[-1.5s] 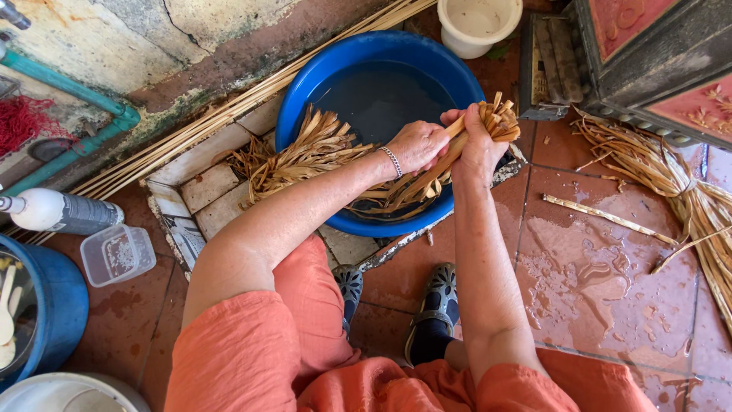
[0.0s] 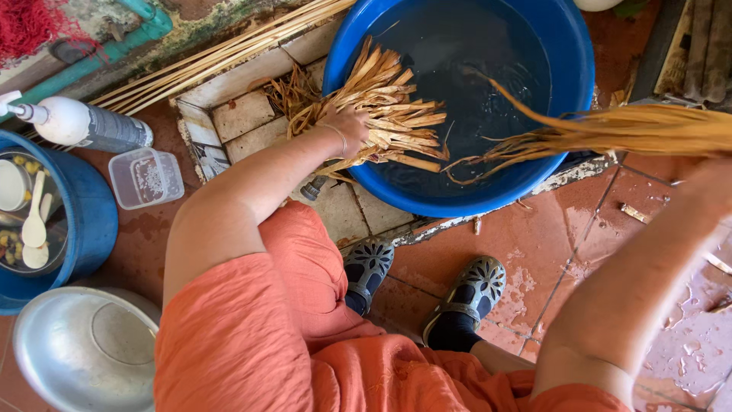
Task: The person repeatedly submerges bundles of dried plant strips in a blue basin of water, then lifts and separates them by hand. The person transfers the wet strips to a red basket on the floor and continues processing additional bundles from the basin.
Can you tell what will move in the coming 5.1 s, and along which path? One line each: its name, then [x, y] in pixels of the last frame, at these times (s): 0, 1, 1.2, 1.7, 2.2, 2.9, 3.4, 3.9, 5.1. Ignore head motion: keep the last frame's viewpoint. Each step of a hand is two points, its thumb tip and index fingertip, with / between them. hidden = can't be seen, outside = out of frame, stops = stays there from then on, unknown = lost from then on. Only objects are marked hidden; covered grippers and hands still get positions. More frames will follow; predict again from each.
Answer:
bundle of dried plant strips: [629, 130] [547, 140] [554, 137] [573, 139] [581, 156] [628, 183] [601, 126] [486, 140] [574, 149]
left hand: [348, 147]/[361, 147] [552, 111]/[546, 109] [559, 104]/[545, 111] [576, 120]/[552, 126] [519, 157]/[498, 173] [407, 147]/[399, 156] [348, 180]/[367, 163] [443, 127]/[441, 105] [494, 149]/[478, 167]
right hand: [729, 110]/outside [572, 99]/[587, 71] [579, 100]/[584, 77] [627, 91]/[622, 91] [691, 127]/[680, 126] unknown

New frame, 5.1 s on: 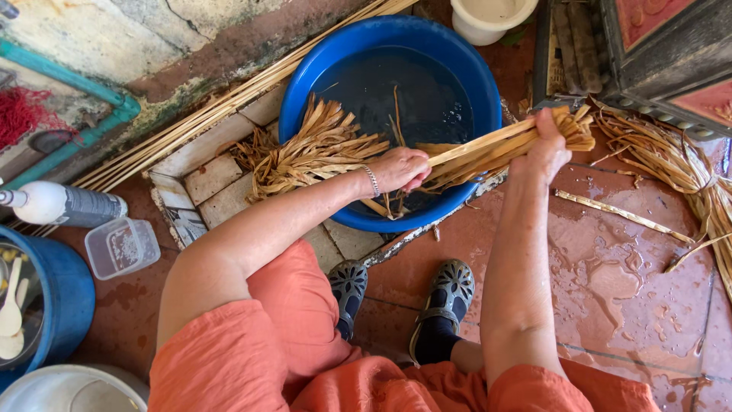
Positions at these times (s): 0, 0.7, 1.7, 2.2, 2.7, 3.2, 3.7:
bundle of dried plant strips: [492, 151] [556, 141] [462, 97] [399, 128] [414, 155] [419, 127] [421, 86]
left hand: [428, 162]/[418, 179] [345, 183]/[351, 170] [389, 182]/[380, 194] [427, 216]/[421, 216] [398, 233]/[398, 233] [447, 96]/[421, 106] [401, 20]/[389, 50]
right hand: [547, 111]/[550, 113] [651, 102]/[653, 100] [533, 67]/[547, 47] [392, 165]/[412, 124] [400, 199]/[406, 183] [417, 153]/[438, 84] [423, 131]/[435, 116]

